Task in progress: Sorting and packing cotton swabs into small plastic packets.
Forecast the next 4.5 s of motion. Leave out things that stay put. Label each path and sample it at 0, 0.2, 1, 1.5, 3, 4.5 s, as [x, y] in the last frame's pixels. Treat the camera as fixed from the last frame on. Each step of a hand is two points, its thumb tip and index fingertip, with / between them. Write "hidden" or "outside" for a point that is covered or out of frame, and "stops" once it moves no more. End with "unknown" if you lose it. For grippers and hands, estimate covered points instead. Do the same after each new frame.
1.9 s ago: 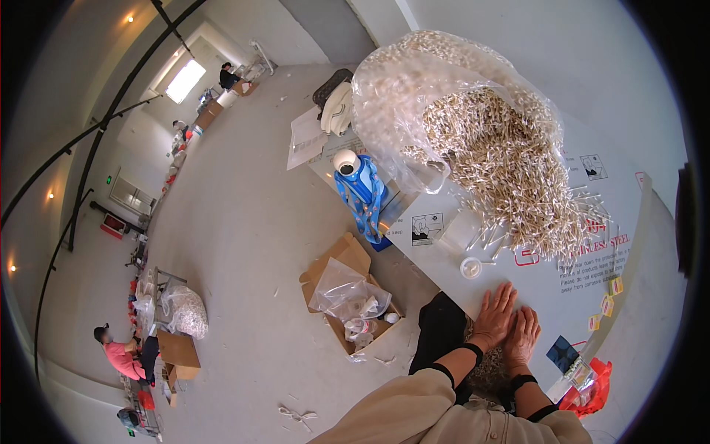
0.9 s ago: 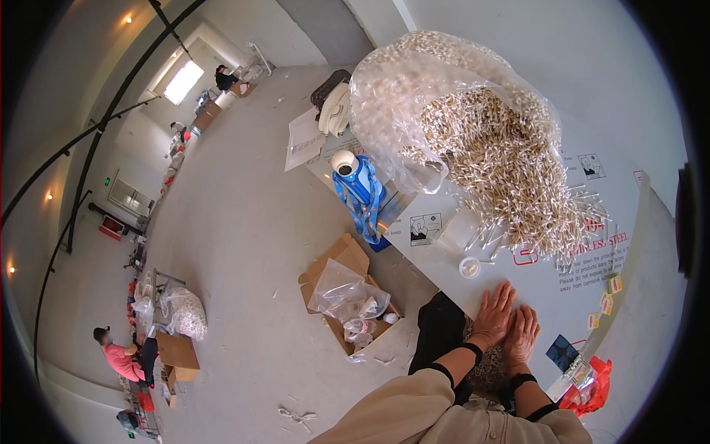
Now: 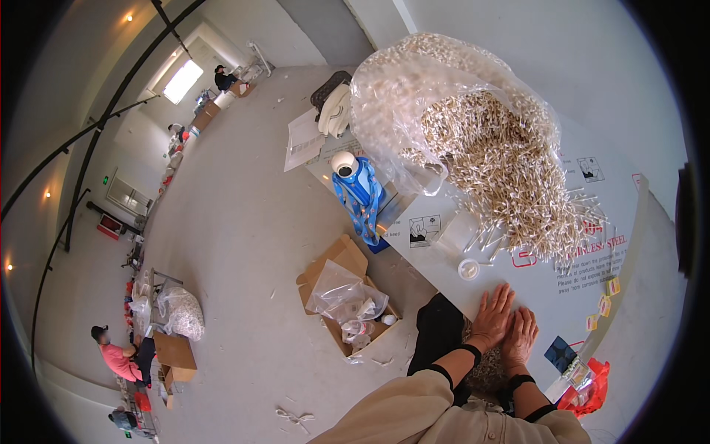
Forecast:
right hand: [512, 322]/[518, 313] [512, 322]/[518, 313] [512, 322]/[518, 313] [512, 323]/[518, 313] outside unknown

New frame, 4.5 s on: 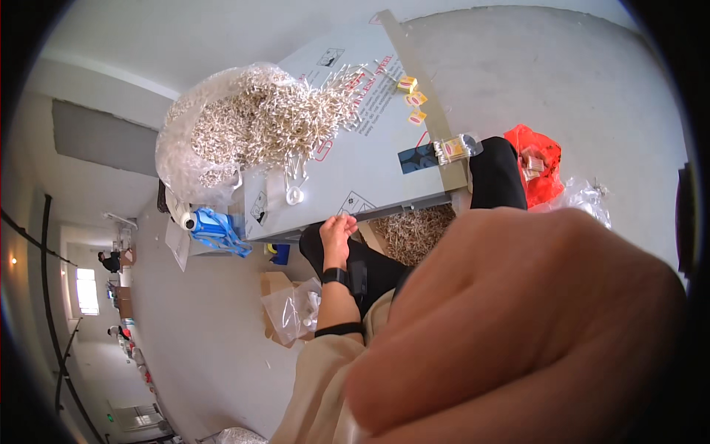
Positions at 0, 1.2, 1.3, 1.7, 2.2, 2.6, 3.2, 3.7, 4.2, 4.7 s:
handful of cotton swabs: hidden [292, 118] [292, 118] [289, 117] [272, 115] [319, 136] [322, 131] [336, 140] stops
left hand: [340, 218]/[343, 222] [314, 143]/[299, 137] [322, 137]/[294, 125] [305, 130]/[293, 124] [274, 126]/[264, 122] [314, 147]/[307, 143] [326, 149]/[316, 136] [347, 178]/[342, 157] [330, 166]/[328, 155] [360, 173]/[354, 173]
right hand: outside/[368, 396] [404, 195]/[409, 201] [406, 195]/[410, 201] [405, 194]/[409, 200] [404, 193]/[409, 200] [401, 193]/[406, 198] [403, 194]/[407, 199] [400, 192]/[405, 195] [397, 184]/[402, 185] [388, 176]/[393, 176]

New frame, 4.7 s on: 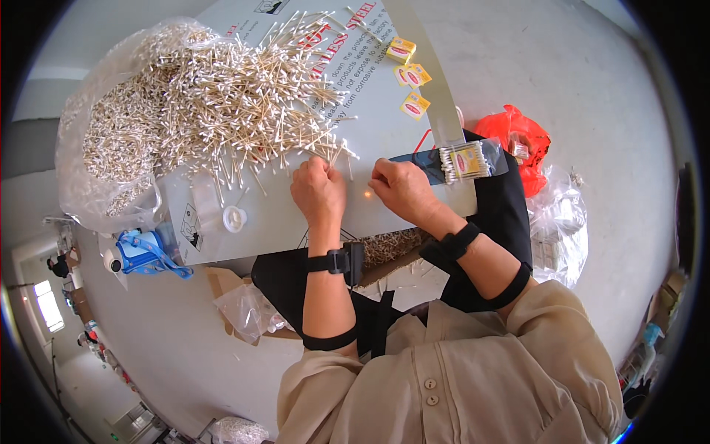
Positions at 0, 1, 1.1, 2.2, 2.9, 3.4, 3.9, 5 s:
single cotton swab: [335, 155] [330, 178] [332, 179] [403, 195] [397, 204] [379, 195] [378, 203] [383, 199]
small bundle of cotton swabs: hidden [347, 162] [347, 162] [347, 162] [347, 162] [347, 162] [347, 162] [370, 179]
left hand: [333, 169]/[324, 171] [321, 197]/[317, 196] [323, 199]/[318, 199] [373, 254]/[376, 247] [368, 223]/[370, 225] [359, 208]/[354, 203] [341, 183]/[336, 180] [355, 177]/[352, 175]
right hand: [376, 183]/[383, 181] [386, 187]/[392, 186] [383, 186]/[388, 186] [403, 184]/[395, 189] [399, 190]/[390, 195] [392, 199]/[392, 188] [386, 197]/[389, 195] [392, 190]/[392, 185]

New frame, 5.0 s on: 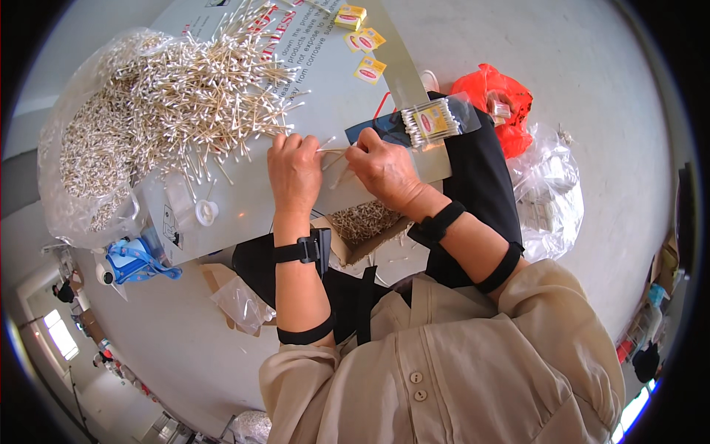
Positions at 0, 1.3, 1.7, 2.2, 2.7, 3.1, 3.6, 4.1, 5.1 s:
small bundle of cotton swabs: [331, 153] [334, 150] [338, 148] [341, 147] [342, 146] [345, 147] [342, 152] stops
left hand: [318, 154]/[314, 152] [318, 155]/[295, 136] [320, 152]/[321, 141] [318, 148]/[319, 140] [336, 169]/[334, 165] [329, 165]/[329, 160] [316, 152]/[295, 136] [331, 173]/[328, 164] [319, 147]/[304, 127]
right hand: [358, 162]/[356, 157] [351, 131]/[344, 110] [361, 133]/[351, 117] [364, 124]/[356, 114] [360, 123]/[354, 114] [365, 119]/[353, 113] [352, 120]/[338, 111] [360, 155]/[361, 148] [360, 132]/[354, 112]

